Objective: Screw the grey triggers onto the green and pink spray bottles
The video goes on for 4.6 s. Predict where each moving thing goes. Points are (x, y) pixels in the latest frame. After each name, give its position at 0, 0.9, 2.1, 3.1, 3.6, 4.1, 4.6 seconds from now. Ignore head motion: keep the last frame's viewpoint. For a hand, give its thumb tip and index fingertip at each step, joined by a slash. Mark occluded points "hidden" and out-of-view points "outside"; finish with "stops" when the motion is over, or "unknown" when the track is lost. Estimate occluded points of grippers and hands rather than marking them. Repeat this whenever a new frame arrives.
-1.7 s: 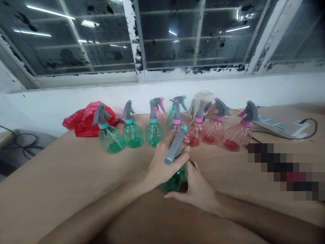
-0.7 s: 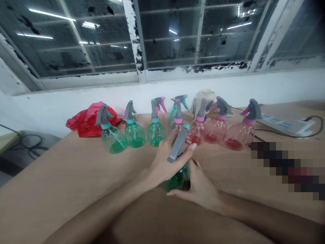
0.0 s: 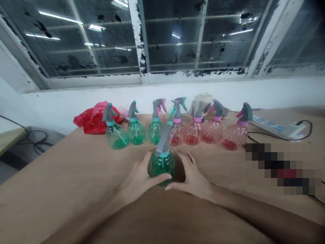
green spray bottle with grey trigger: (162, 161) (90, 138) stops
green spray bottle with grey trigger: (115, 131) (115, 131) (135, 160) (176, 169) stops
left hand: (167, 174)/(159, 153) (99, 130)/(89, 128) (141, 156)/(126, 153) (188, 145)/(183, 142) (188, 143)/(185, 145) (187, 146)/(185, 138) (188, 145)/(184, 146)
right hand: (166, 189)/(171, 152) (168, 184)/(174, 158) (167, 189)/(172, 159) (168, 197)/(170, 153) (169, 192)/(172, 149) stops

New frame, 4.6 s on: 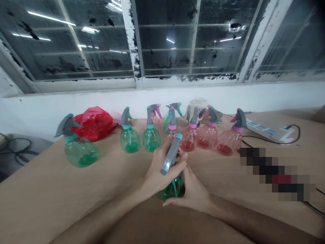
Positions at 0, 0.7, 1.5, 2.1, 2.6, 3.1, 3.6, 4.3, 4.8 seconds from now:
green spray bottle with grey trigger: (172, 179) (172, 178) (172, 178) (172, 179) (172, 178) (162, 175) (110, 154) (107, 139) (107, 139)
left hand: (185, 156)/(180, 157) (184, 156)/(183, 148) (184, 155)/(184, 148) (184, 155)/(182, 153) (186, 155)/(181, 143) (169, 181)/(160, 164) (114, 152)/(103, 145) (123, 152)/(110, 138) (137, 137)/(127, 132)
right hand: (164, 206)/(169, 160) (164, 204)/(168, 163) (165, 203)/(169, 165) (165, 204)/(169, 162) (165, 203)/(168, 162) (164, 205)/(167, 163) (164, 203)/(167, 169) (163, 205)/(166, 172) (163, 202)/(166, 172)

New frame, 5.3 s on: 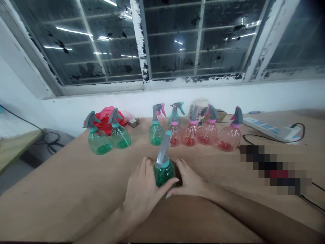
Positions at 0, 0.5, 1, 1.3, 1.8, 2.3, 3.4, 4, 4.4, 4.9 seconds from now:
green spray bottle with grey trigger: (165, 171) (168, 175) (170, 165) stops
left hand: (172, 175)/(154, 167) (180, 156)/(172, 142) (182, 145)/(181, 141) (180, 145)/(180, 144) (177, 149)/(182, 137) (183, 143)/(180, 144) (185, 143)/(180, 144) (185, 148)/(183, 138) (184, 145)/(181, 144) (183, 146)/(182, 139)
right hand: (166, 198)/(166, 160) (166, 199)/(165, 162) (169, 184)/(173, 146) (167, 186)/(172, 151) (169, 185)/(172, 155) (168, 185)/(173, 151) (168, 185)/(173, 146) (168, 183)/(172, 149) (168, 184)/(173, 146) (168, 183)/(173, 149)

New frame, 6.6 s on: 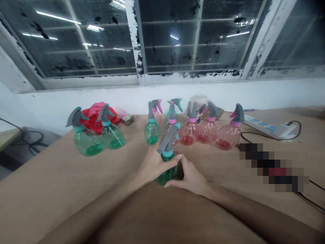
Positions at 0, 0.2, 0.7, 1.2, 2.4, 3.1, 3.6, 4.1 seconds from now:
green spray bottle with grey trigger: (167, 165) (165, 165) (134, 137) (134, 129) stops
green spray bottle with grey trigger: (152, 128) (152, 128) (152, 128) (152, 128) (169, 166) (170, 164) (171, 162) (169, 163)
left hand: (179, 157)/(177, 142) (173, 162)/(168, 151) (139, 131)/(130, 127) (142, 140)/(129, 126) (178, 155)/(170, 137) (181, 143)/(179, 144) stops
right hand: (165, 186)/(170, 160) (165, 193)/(167, 155) (164, 196)/(164, 160) (163, 197)/(163, 160) (161, 191)/(167, 154) (162, 191)/(169, 151) stops

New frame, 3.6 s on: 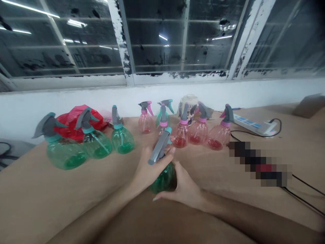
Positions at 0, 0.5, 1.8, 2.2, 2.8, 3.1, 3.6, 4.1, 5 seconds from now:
green spray bottle with grey trigger: (164, 172) (161, 173) (161, 174) (162, 174) (162, 174) (162, 174) (161, 174) (160, 168) (141, 135)
left hand: (173, 149)/(171, 151) (173, 149)/(171, 150) (173, 150)/(172, 147) (174, 151)/(173, 148) (174, 150)/(171, 153) (174, 151)/(172, 154) (174, 148)/(171, 151) (164, 172)/(157, 158) (147, 135)/(133, 123)
right hand: (155, 200)/(162, 157) (155, 202)/(161, 159) (156, 201)/(163, 161) (156, 201)/(163, 157) (156, 201)/(162, 159) (156, 201)/(163, 157) (156, 202)/(163, 156) (157, 196)/(164, 156) (163, 162)/(168, 146)

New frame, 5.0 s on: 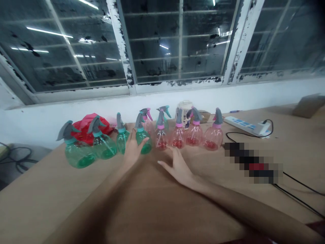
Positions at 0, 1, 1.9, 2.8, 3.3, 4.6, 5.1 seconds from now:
pink spray bottle with grey trigger: (161, 136) (162, 162) (162, 170) (164, 170) stops
left hand: (148, 137)/(136, 128) (170, 154)/(161, 137) (169, 152)/(169, 153) (171, 152)/(172, 148) stops
right hand: (161, 161)/(166, 147) (154, 175)/(161, 157) (159, 194)/(162, 162) (161, 193)/(162, 162) stops

